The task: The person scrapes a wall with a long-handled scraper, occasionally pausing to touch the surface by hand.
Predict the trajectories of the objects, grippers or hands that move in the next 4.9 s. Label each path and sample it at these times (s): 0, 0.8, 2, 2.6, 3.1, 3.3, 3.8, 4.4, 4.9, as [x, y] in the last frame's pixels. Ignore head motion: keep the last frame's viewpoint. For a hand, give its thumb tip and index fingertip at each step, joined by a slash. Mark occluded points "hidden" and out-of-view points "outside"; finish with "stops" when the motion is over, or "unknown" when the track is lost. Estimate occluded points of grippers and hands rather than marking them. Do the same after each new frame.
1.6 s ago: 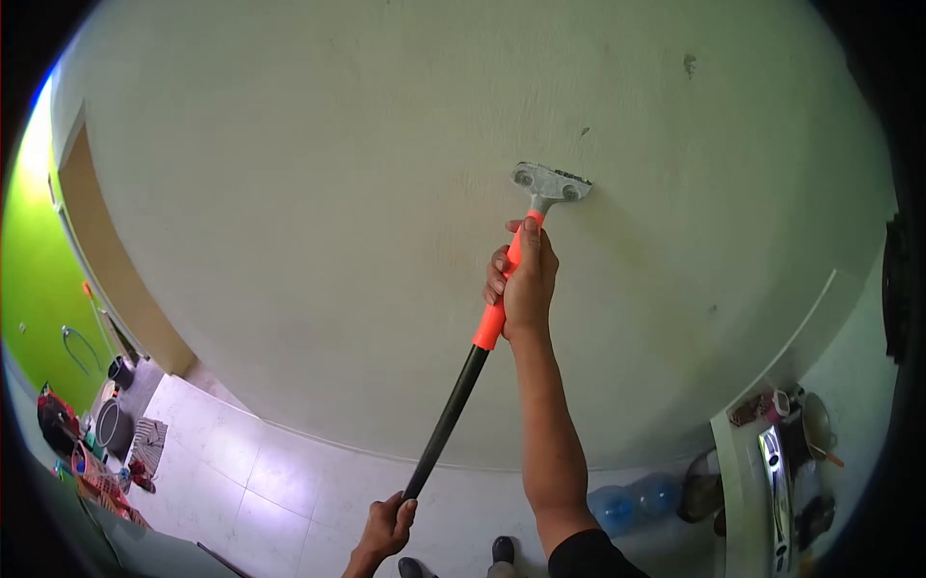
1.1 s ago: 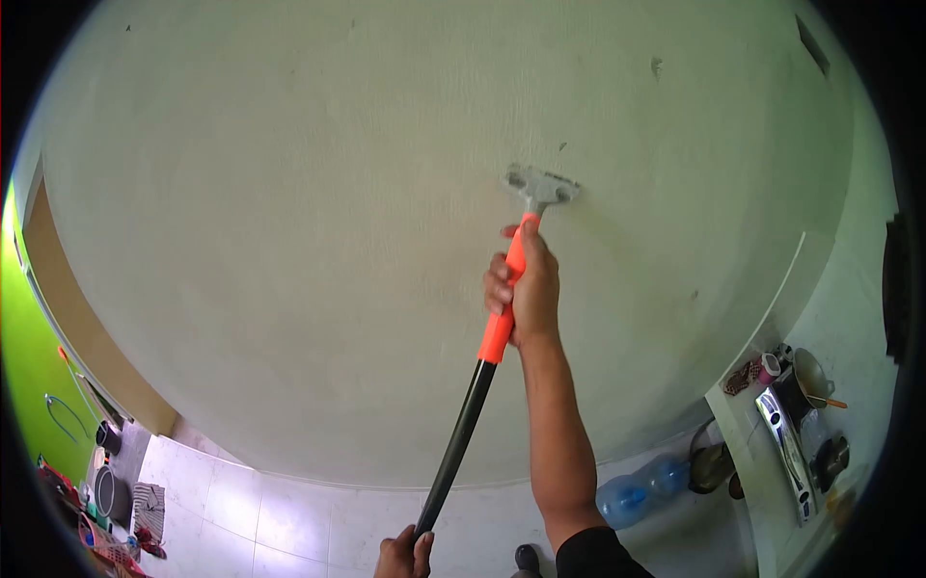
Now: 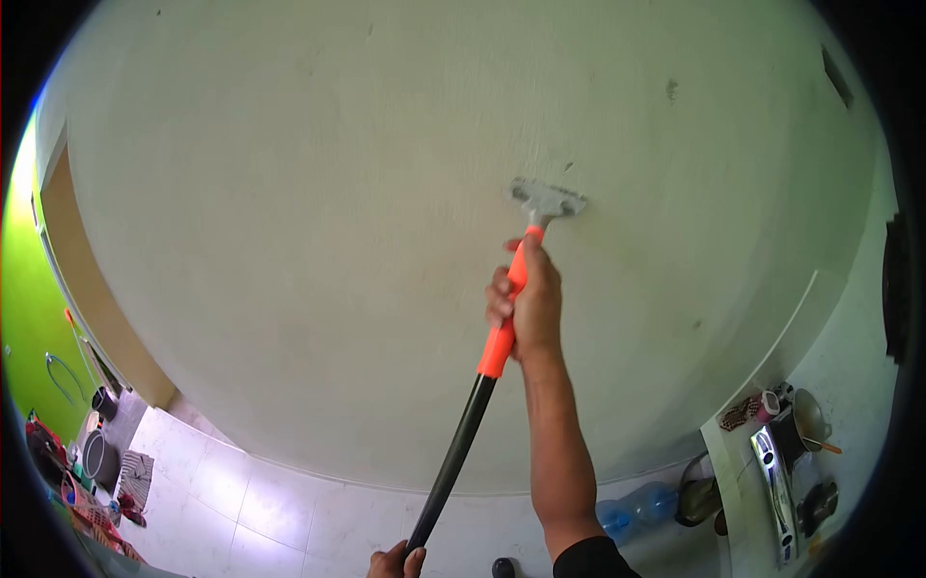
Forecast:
long-handled scraper with orange grips: [475, 407] [475, 383] [451, 411] [444, 426] [444, 402] [444, 415] [454, 405] [462, 370] [460, 486]
left hand: [417, 545]/[418, 558] [420, 533]/[423, 549] [411, 548]/[414, 563] [411, 556]/[412, 573] [389, 538]/[388, 547] [395, 546]/[394, 558] [391, 550]/[392, 568] [426, 527]/[424, 547] outside
right hand: [536, 231]/[506, 251] [532, 193]/[503, 211] [498, 225]/[474, 248] [492, 238]/[469, 260] [515, 227]/[485, 244] [508, 239]/[481, 258] [522, 224]/[491, 242] [502, 170]/[478, 192] [407, 547]/[404, 536]

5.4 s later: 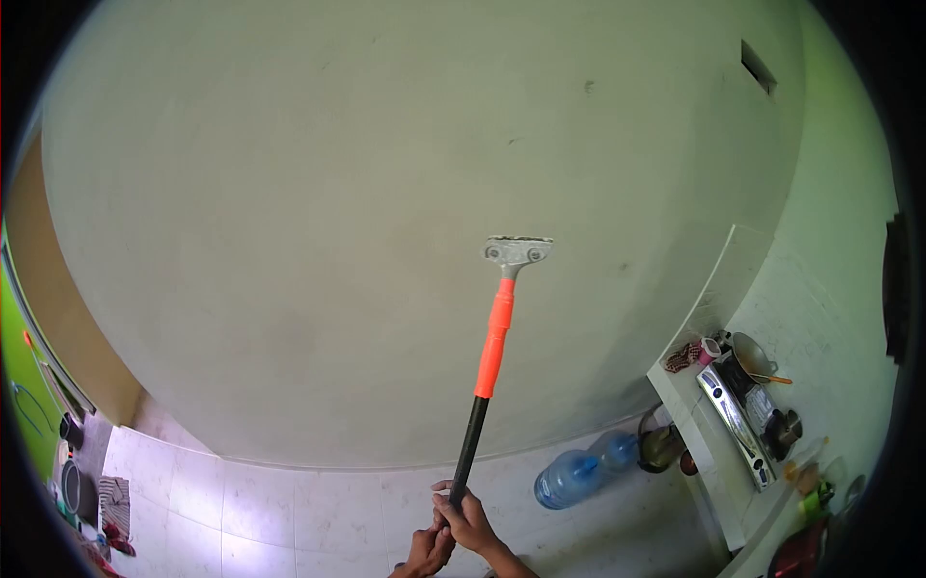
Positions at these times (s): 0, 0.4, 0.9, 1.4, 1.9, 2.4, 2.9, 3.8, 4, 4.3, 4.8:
long-handled scraper with orange grips: [479, 410] [514, 444] [506, 453] [574, 420] [646, 365] [643, 338] [667, 341] [653, 311] [650, 323] [652, 325] [663, 325]
left hand: [447, 526]/[449, 545] outside outside [523, 524]/[537, 507] [535, 413]/[545, 400] [682, 368]/[674, 367] [684, 307]/[673, 308] [651, 271]/[651, 262] [649, 280]/[649, 273] [655, 283]/[652, 278] [656, 286]/[658, 280]
right hand: [436, 500]/[434, 490] outside/[493, 565] outside [563, 554]/[557, 553] [627, 503]/[621, 494] [656, 493]/[642, 481] [666, 481]/[662, 483] [667, 464]/[656, 462] [666, 473]/[657, 455] [674, 468]/[666, 446] [689, 456]/[682, 428]

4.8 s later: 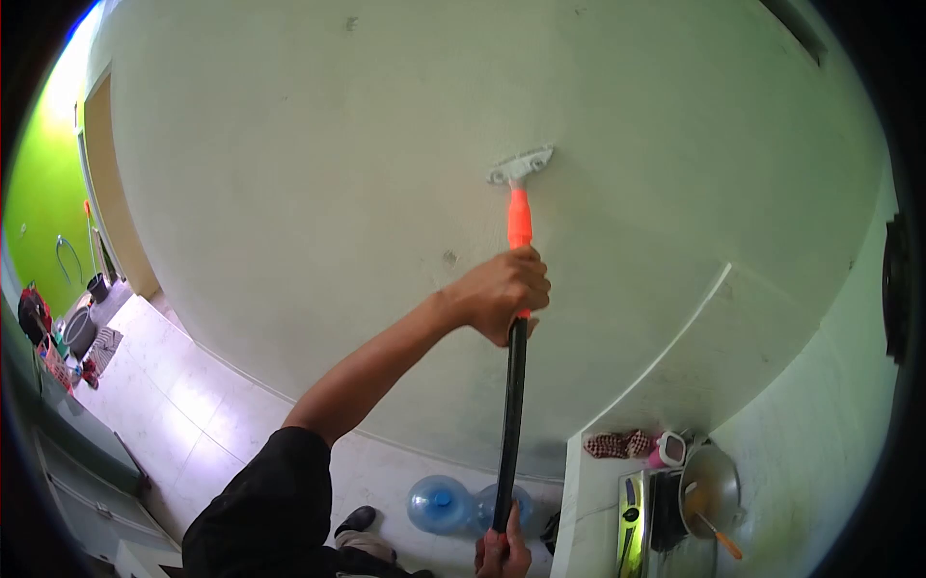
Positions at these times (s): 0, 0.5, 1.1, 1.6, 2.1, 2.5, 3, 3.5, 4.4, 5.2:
long-handled scraper with orange grips: [515, 367] [524, 357] [530, 358] [531, 351] [536, 317] [553, 323] [558, 295] [561, 282] [556, 224] [573, 235]
left hand: [520, 317]/[512, 309] [534, 305]/[523, 297] [535, 298]/[527, 289] [529, 289]/[526, 282] [534, 236]/[533, 229] [551, 245]/[548, 238] [545, 212]/[549, 204] [547, 187]/[551, 179] [544, 131]/[546, 123] [580, 138]/[557, 129]
right hand: [492, 531]/[511, 498] [504, 524]/[518, 495] [511, 526]/[511, 504] [512, 521]/[527, 487] [510, 511]/[536, 466] [533, 513]/[549, 469] [531, 507]/[551, 460] [541, 496]/[567, 444] [534, 449]/[556, 392] [546, 519]/[578, 432]

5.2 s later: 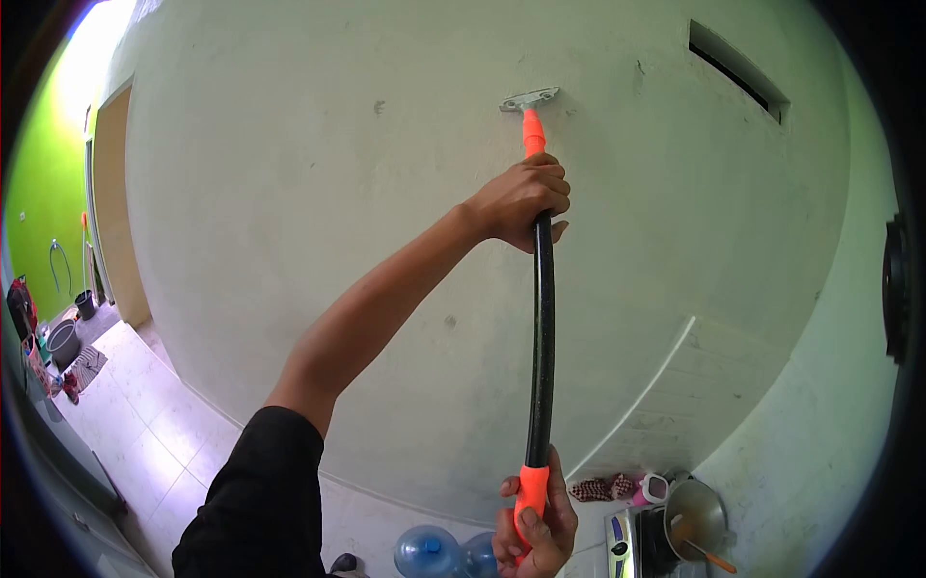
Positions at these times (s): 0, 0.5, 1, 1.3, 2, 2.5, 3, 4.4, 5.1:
long-handled scraper with orange grips: [544, 301] [562, 237] [572, 239] [570, 239] [562, 260] [527, 326] [545, 275] [509, 381] [506, 375]
left hand: [556, 219]/[537, 214] [554, 158]/[549, 152] [566, 158]/[558, 150] [562, 156]/[551, 144] [553, 172]/[548, 164] [531, 231]/[521, 230] [545, 186]/[537, 180] [526, 314]/[509, 320] [521, 309]/[510, 311]
right hand: [527, 508]/[550, 448] [546, 456]/[567, 402] [564, 474]/[587, 412] [561, 478]/[584, 413] [543, 489]/[566, 425] [503, 519]/[523, 470] [527, 473]/[544, 425] [498, 530]/[508, 504] [491, 532]/[502, 503]

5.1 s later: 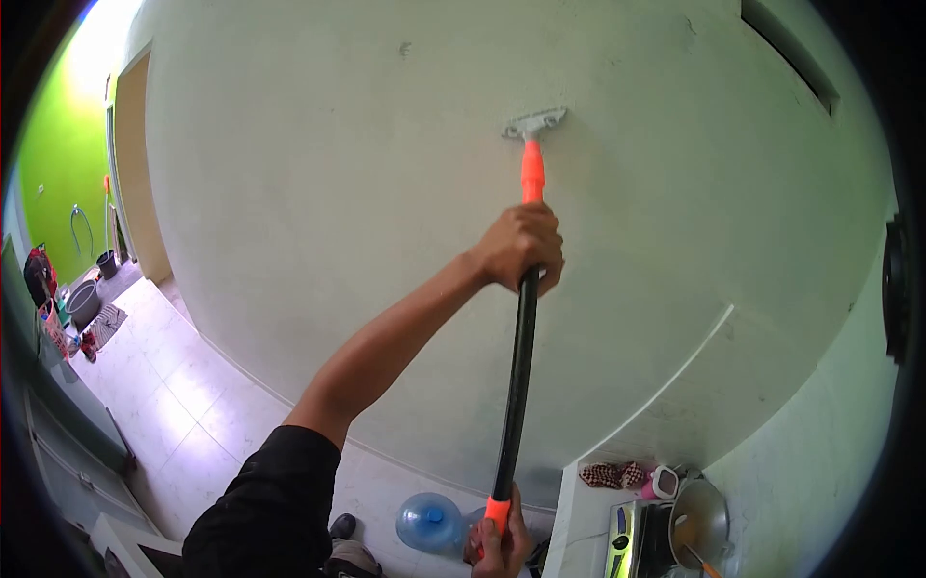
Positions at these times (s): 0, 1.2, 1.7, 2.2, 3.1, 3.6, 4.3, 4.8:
long-handled scraper with orange grips: [524, 340] [528, 312] [519, 285] [510, 306] [448, 326] [430, 292] [411, 281] [429, 354]
left hand: [547, 265]/[534, 265] [544, 242]/[536, 241] [542, 201]/[525, 201] [526, 233]/[519, 232] [461, 253]/[448, 254] [439, 225]/[427, 229] [428, 216]/[413, 225] [446, 279]/[426, 289]
right hand: [485, 518]/[503, 486] [487, 507]/[511, 470] [481, 492]/[510, 450] [469, 509]/[498, 469] [441, 505]/[462, 467] [444, 470]/[460, 436] [420, 468]/[440, 435] [431, 512]/[446, 485]

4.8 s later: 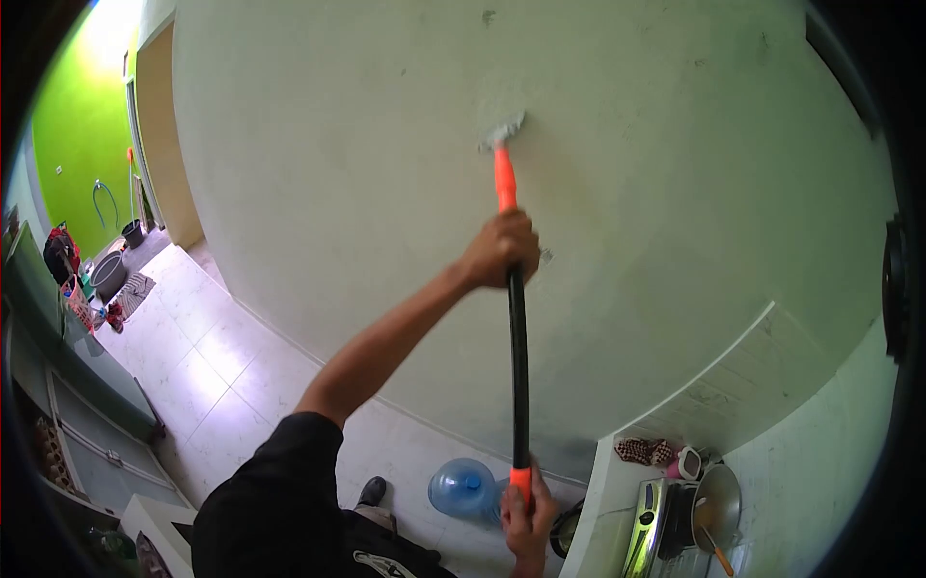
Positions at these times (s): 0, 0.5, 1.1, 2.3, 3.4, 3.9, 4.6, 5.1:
long-handled scraper with orange grips: [518, 329] [461, 507] [443, 508] [440, 505] hidden hidden [771, 397] hidden
left hand: [534, 255]/[517, 264] [452, 491]/[451, 488] [428, 486]/[425, 484] [434, 490]/[422, 485] unknown
right hand: [510, 485]/[523, 457] outside [451, 539]/[465, 544] [452, 537]/[465, 532] unknown

